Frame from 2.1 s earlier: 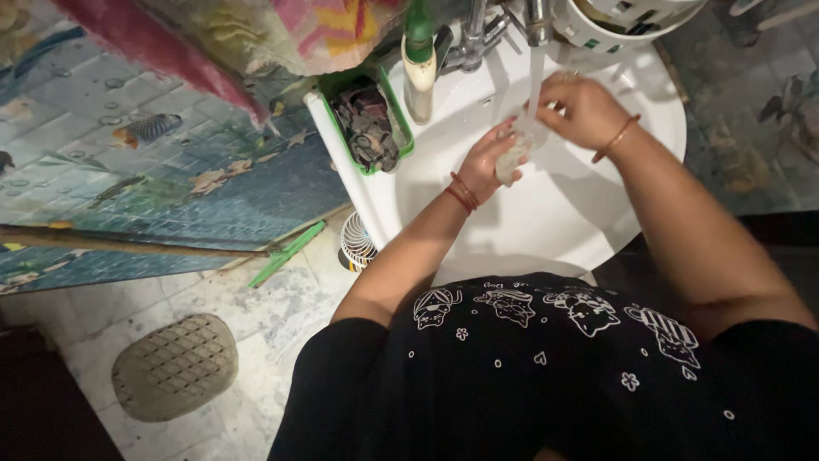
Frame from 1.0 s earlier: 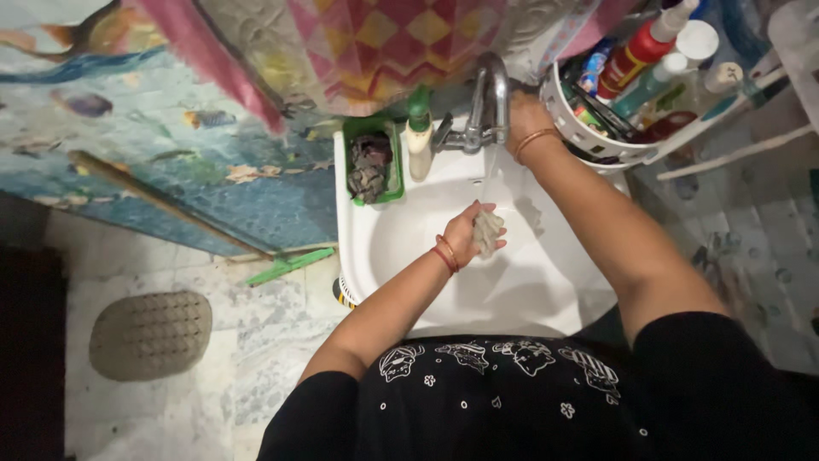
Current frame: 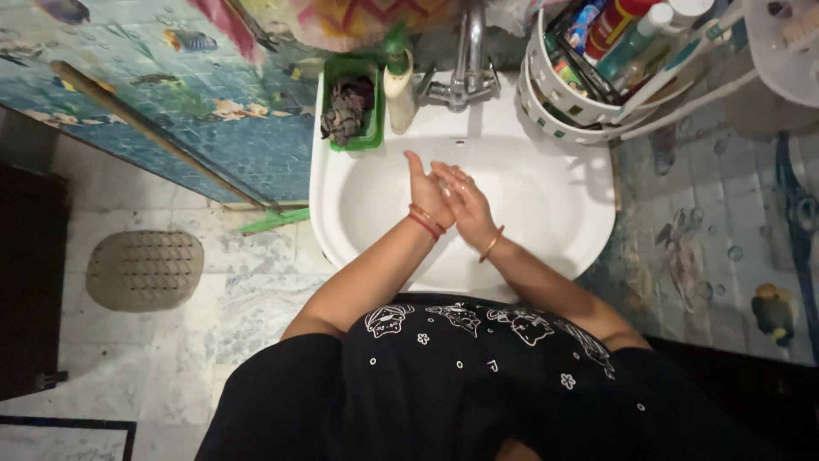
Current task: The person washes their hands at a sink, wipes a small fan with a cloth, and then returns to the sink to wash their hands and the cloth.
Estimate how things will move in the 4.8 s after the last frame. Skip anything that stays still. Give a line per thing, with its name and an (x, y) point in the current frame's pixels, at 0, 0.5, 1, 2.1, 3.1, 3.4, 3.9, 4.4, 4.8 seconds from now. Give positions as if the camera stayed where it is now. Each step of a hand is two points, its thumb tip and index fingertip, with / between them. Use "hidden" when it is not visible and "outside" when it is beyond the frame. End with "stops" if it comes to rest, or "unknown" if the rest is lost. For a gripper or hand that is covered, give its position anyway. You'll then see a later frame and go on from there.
off-white mesh cloth: hidden hidden hidden (384, 289) outside outside outside outside outside
left hand: (404, 156)/(451, 161) (440, 168)/(466, 177) (493, 205)/(457, 175) (378, 290)/(374, 273) outside outside outside outside outside
right hand: (448, 191)/(438, 173) (475, 170)/(468, 184) (474, 184)/(469, 197) (392, 286)/(380, 261) outside outside outside outside outside

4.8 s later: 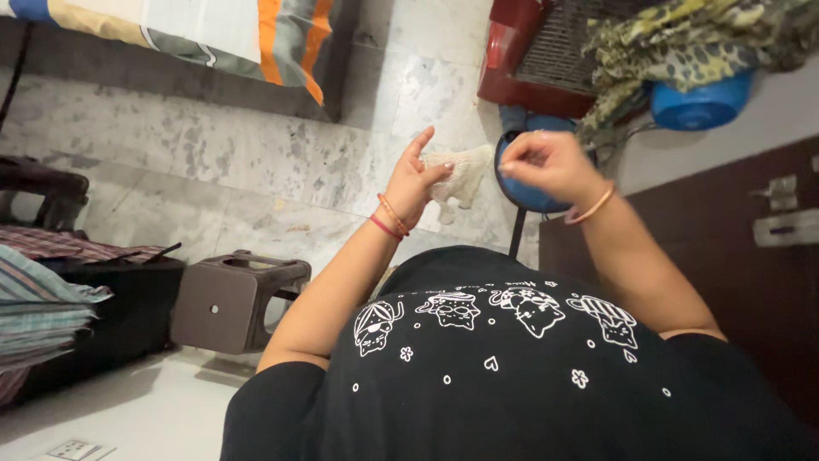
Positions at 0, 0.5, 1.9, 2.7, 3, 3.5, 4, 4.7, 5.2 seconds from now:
off-white mesh cloth: (458, 177) (391, 81) outside outside outside outside outside outside outside
left hand: (449, 167)/(433, 127) (381, 76)/(381, 39) outside outside outside outside outside outside outside
right hand: (511, 164)/(509, 161) (547, 35)/(556, 32) outside outside outside outside outside outside outside

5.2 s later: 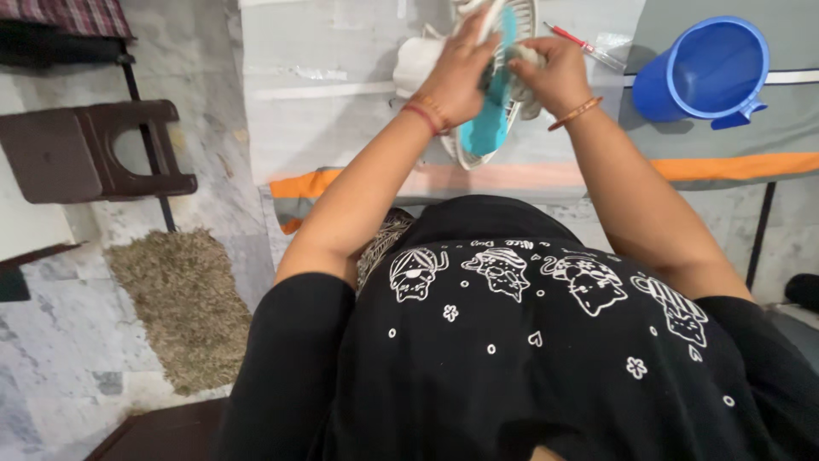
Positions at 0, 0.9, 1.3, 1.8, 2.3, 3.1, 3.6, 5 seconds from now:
off-white mesh cloth: (522, 70) outside hidden hidden hidden (503, 35) (511, 38) (472, 91)
white table fan with turquoise blades: (476, 74) (486, 61) (495, 56) (471, 59) (481, 48) (487, 58) (487, 49) (476, 61)
left hand: (476, 83)/(501, 34) (495, 67)/(488, 65) (487, 101)/(474, 93) (480, 120)/(469, 123) (502, 64)/(491, 53) (495, 91)/(488, 102) (485, 93)/(477, 103) (460, 119)/(462, 118)
right hand: (517, 63)/(520, 51) (564, 15)/outside (509, 80)/(472, 71) (469, 109)/(464, 109) (524, 38)/(506, 36) (507, 61)/(493, 51) (506, 52)/(499, 47) (481, 100)/(459, 104)

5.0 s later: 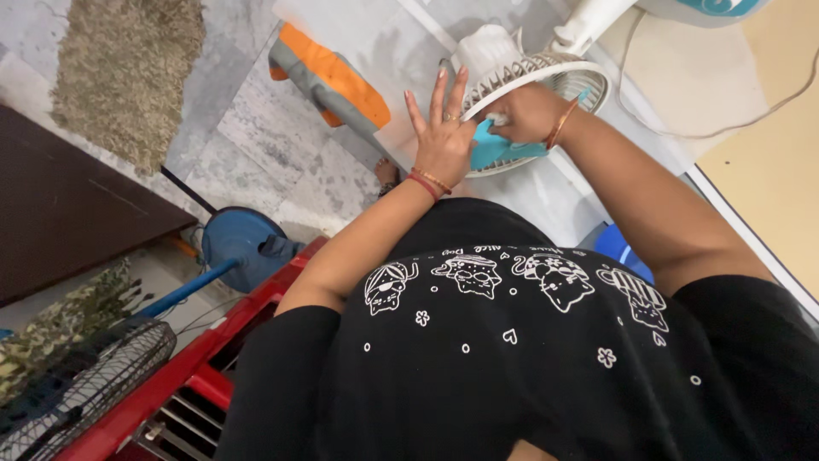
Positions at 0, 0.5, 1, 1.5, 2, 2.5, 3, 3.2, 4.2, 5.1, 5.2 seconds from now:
off-white mesh cloth: (496, 119) (510, 111) (530, 113) (560, 131) (572, 167) (477, 179) (454, 171) (451, 168) (451, 171) (478, 176) (455, 172)
white table fan with turquoise blades: (518, 100) (521, 100) (522, 101) (521, 109) (528, 110) (533, 121) (518, 122) stops
left hand: (467, 131)/(469, 132) (470, 132)/(461, 141) (482, 140)/(473, 140) (474, 147)/(478, 109) (471, 161)/(505, 134) (490, 134)/(515, 105) (459, 155)/(479, 112) (451, 148)/(474, 112) (458, 142)/(481, 114) (463, 158)/(472, 128) (457, 157)/(474, 124)
right hand: (496, 133)/(479, 119) (501, 135)/(490, 104) (515, 123)/(510, 109) (581, 126)/(573, 94) (583, 158)/(578, 146) (512, 167)/(489, 151) (512, 188)/(509, 135) (504, 176)/(502, 133) (506, 178)/(496, 131) (485, 159)/(498, 147) (494, 172)/(493, 142)

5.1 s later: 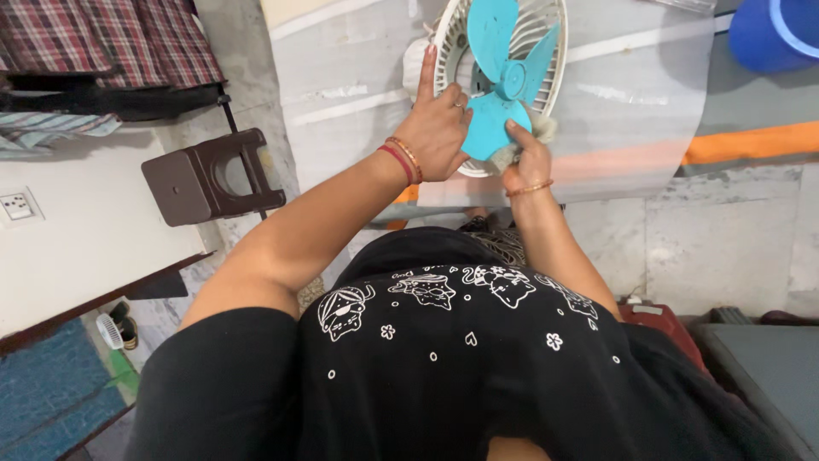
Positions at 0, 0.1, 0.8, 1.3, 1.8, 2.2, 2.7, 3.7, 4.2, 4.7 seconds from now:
off-white mesh cloth: (522, 143) (496, 163) (548, 137) (496, 169) (512, 162) (519, 153) (521, 164) (538, 159) stops
left hand: (477, 149)/(458, 120) (471, 154)/(455, 116) (470, 161)/(459, 117) (473, 165)/(456, 107) (468, 166)/(463, 103) (471, 173)/(462, 98) (475, 172)/(465, 87) (480, 171)/(467, 88) (473, 175)/(465, 95) (472, 173)/(467, 93)
right hand: (510, 126)/(513, 104) (527, 125)/(501, 107) (514, 131)/(524, 121) (535, 108)/(494, 98) (548, 102)/(495, 92) (568, 101)/(495, 81) (584, 120)/(502, 101) (587, 134)/(510, 109) (584, 125)/(505, 110) (562, 127)/(517, 113)

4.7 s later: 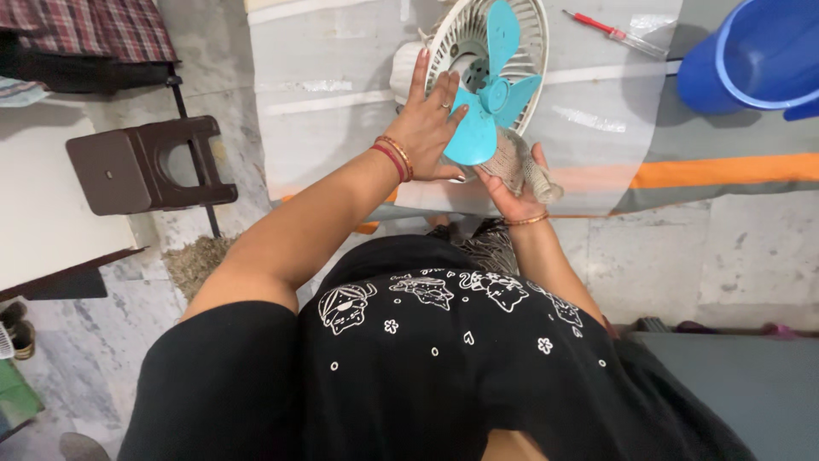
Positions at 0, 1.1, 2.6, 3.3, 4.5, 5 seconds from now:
off-white mesh cloth: (521, 166) (568, 79) (641, 67) (591, 10) (514, 11) hidden
white table fan with turquoise blades: (476, 79) (497, 51) (471, 75) (477, 60) (471, 55) (465, 53)
left hand: (460, 177)/(460, 100) (529, 148)/(533, 69) (431, 63)/(437, 37) (517, 104)/(493, 56) (497, 95)/(480, 72) (498, 94)/(481, 67)
right hand: (541, 142)/(500, 126) (533, 69)/(537, 60) (648, 62)/(634, 41) (612, 10)/outside (540, 75)/(531, 61) (544, 69)/(532, 58)

